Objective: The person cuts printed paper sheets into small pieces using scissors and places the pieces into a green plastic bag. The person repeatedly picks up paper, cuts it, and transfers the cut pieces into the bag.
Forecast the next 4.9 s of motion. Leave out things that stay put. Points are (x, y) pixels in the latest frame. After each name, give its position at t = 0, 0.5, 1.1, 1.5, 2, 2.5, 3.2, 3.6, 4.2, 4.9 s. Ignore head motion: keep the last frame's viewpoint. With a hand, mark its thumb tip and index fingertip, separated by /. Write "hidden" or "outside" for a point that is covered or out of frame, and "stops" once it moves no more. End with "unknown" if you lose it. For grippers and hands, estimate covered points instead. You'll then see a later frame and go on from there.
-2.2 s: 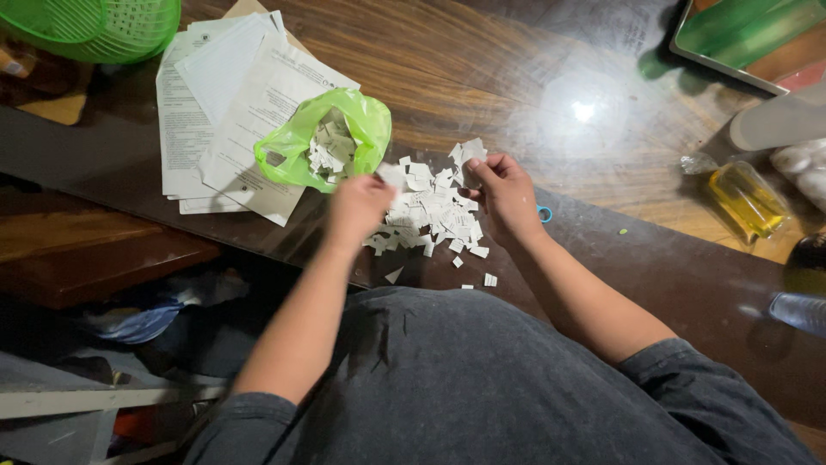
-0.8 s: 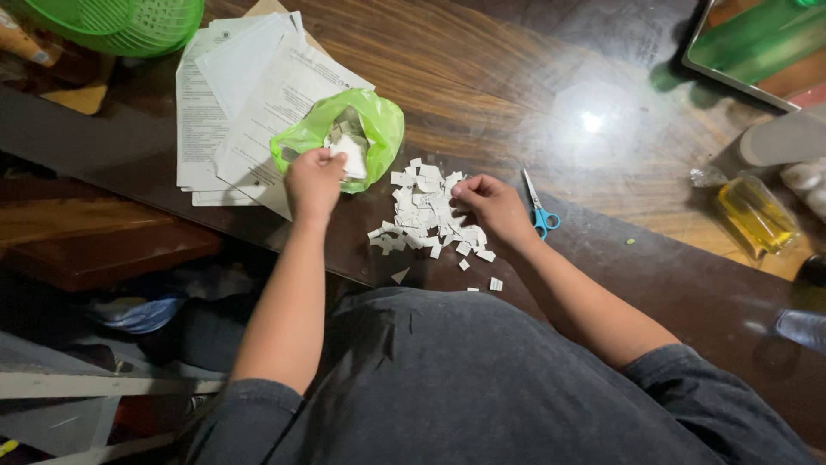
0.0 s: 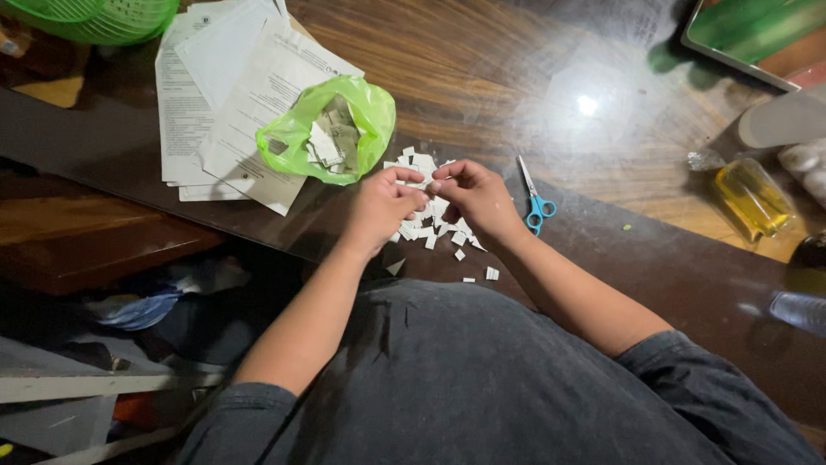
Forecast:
small bunch of cut paper pieces: hidden hidden hidden hidden (440, 218) (456, 196) (430, 195) (446, 190) (453, 185) (458, 187)
left hand: (424, 196)/(421, 183) (357, 187)/(343, 167) (396, 239)/(377, 235) (372, 245)/(356, 240) (353, 258)/(342, 254) (341, 253)/(332, 249) (420, 214)/(421, 200) (395, 186)/(389, 182) (436, 191)/(435, 181) (394, 161)/(385, 143)
right hand: (439, 184)/(439, 179) (495, 279)/(498, 270) (450, 232)/(460, 215) (458, 224)/(449, 210) (455, 214)/(451, 209) (462, 197)/(462, 188) (431, 199)/(435, 195) (435, 198)/(440, 192) stops

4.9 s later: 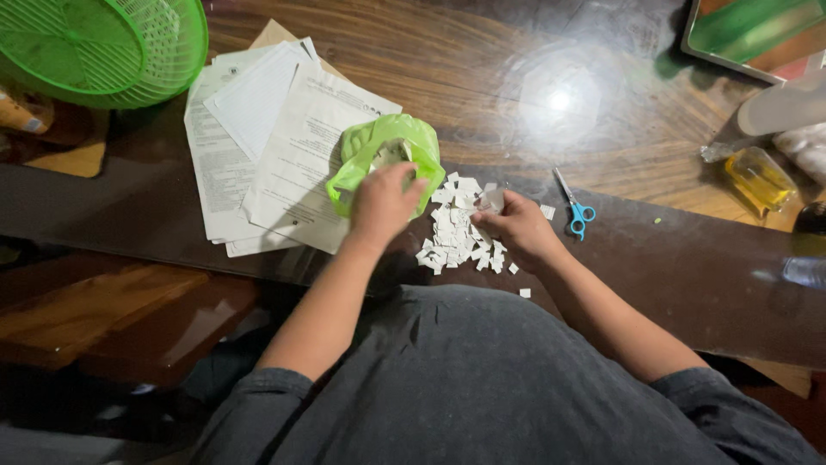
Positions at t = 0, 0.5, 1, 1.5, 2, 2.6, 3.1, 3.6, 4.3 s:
small bunch of cut paper pieces: (492, 203) (474, 210) (478, 211) (475, 210) (485, 216) (485, 205) (475, 205) (497, 198) (485, 206)
left hand: (428, 184)/(415, 167) (465, 197)/(461, 194) (413, 182)/(403, 156) (473, 213)/(468, 195) (433, 186)/(430, 179) (468, 221)/(453, 201) (470, 216)/(464, 208) (412, 177)/(406, 171) (487, 217)/(477, 195)
right hand: (476, 215)/(475, 207) (466, 225)/(467, 221) (469, 222)/(470, 217) (469, 222)/(467, 205) (478, 226)/(478, 215) (478, 207)/(478, 196) (478, 202)/(481, 193) (493, 200)/(495, 194) (497, 192)/(476, 189)

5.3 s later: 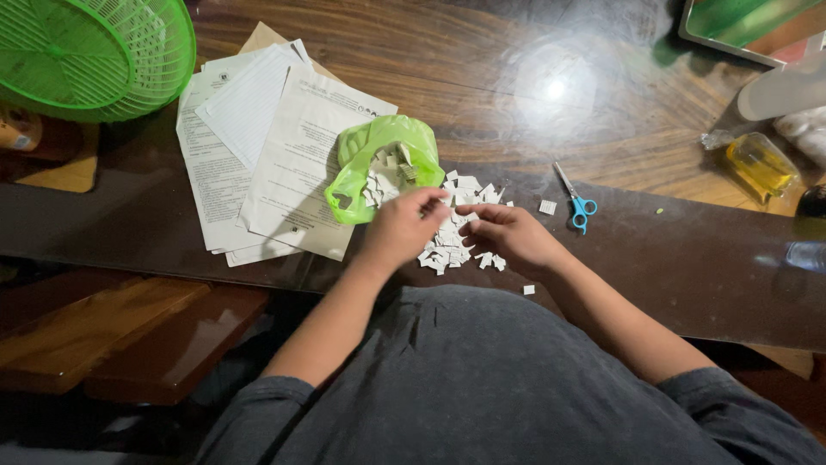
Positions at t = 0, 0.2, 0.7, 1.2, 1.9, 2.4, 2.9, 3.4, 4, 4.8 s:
small bunch of cut paper pieces: hidden hidden hidden hidden (466, 219) (475, 219) (478, 242) (480, 240) stops
left hand: (443, 207)/(440, 193) (464, 226)/(463, 212) (381, 175)/(376, 169) (401, 191)/(396, 175) (384, 249)/(379, 234) (434, 244)/(426, 228) (430, 227)/(424, 224) (393, 197)/(373, 180) (458, 236)/(452, 235) (370, 196)/(367, 196)
right hand: (473, 222)/(459, 212) (464, 234)/(462, 193) (529, 228)/(538, 205) (499, 220)/(500, 209) (478, 225)/(478, 217) (478, 230)/(478, 224) (474, 251)/(474, 242) (475, 247)/(475, 240) stops

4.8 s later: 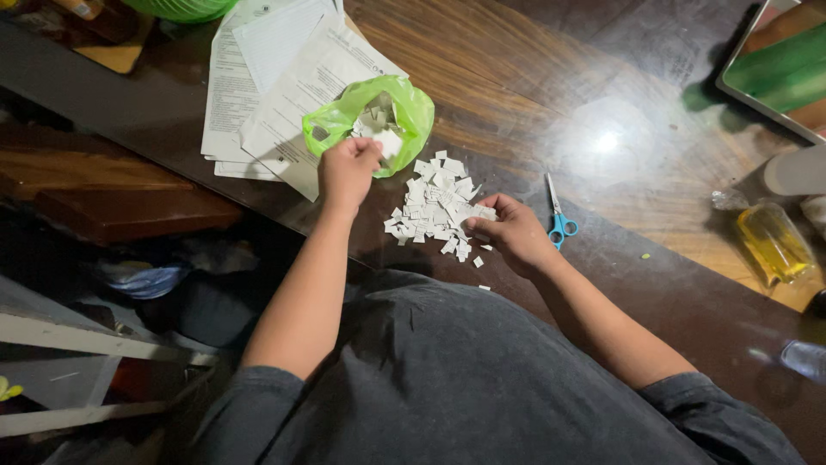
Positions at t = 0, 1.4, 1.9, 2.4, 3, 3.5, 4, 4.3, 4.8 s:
left hand: (381, 148)/(378, 148) (375, 140)/(366, 134) (457, 216)/(454, 216) (371, 148)/(373, 150) (465, 232)/(457, 220) (434, 204)/(431, 202) (399, 170)/(379, 153) (463, 223)/(459, 210) (455, 212)/(454, 212)

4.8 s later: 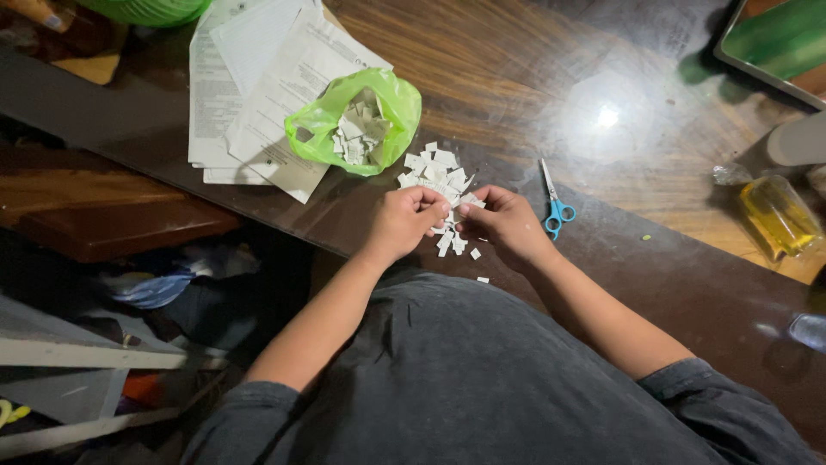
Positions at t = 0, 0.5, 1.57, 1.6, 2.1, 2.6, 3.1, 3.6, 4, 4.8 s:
small bunch of cut paper pieces: hidden hidden hidden hidden hidden hidden (455, 200) (467, 199) (478, 195) (465, 197)
left hand: (446, 206)/(446, 206) (447, 205)/(447, 208) (451, 214)/(451, 213) (447, 210)/(447, 209) (357, 158)/(338, 140) (360, 213)/(352, 199) (421, 220)/(414, 195) (447, 198)/(446, 196) (425, 187)/(425, 186) (452, 198)/(447, 199)
right hand: (466, 204)/(466, 206) (468, 206)/(467, 206) (461, 222)/(461, 214) (462, 221)/(462, 213) (466, 259)/(465, 209) (453, 215)/(444, 206) (469, 210)/(470, 209) (481, 205)/(485, 202) (487, 202)/(492, 200) (478, 206)/(483, 203)

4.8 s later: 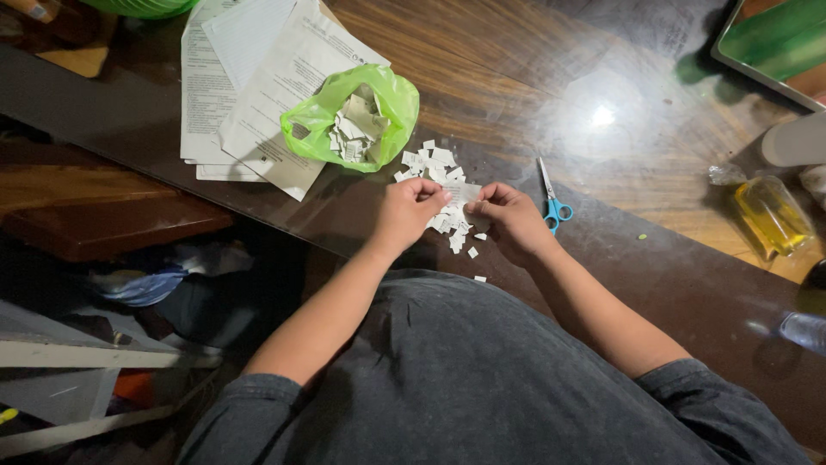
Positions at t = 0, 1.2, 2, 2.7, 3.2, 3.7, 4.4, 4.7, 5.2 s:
small bunch of cut paper pieces: (461, 195) (459, 195) (459, 199) (464, 198) (460, 199) (466, 199) (474, 196) (454, 202) (338, 135)
left hand: (447, 195)/(443, 196) (449, 199)/(447, 196) (453, 201)/(449, 184) (404, 174)/(400, 164) (424, 185)/(408, 165) (421, 188)/(417, 179) (469, 232)/(474, 214) (452, 207)/(450, 204) (343, 135)/(329, 139)
right hand: (474, 203)/(478, 201) (466, 209)/(467, 206) (470, 205)/(470, 201) (469, 206)/(473, 204) (467, 204)/(470, 198) (474, 197)/(477, 195) (509, 175)/(478, 190) (504, 176)/(478, 194) (446, 237)/(444, 182)

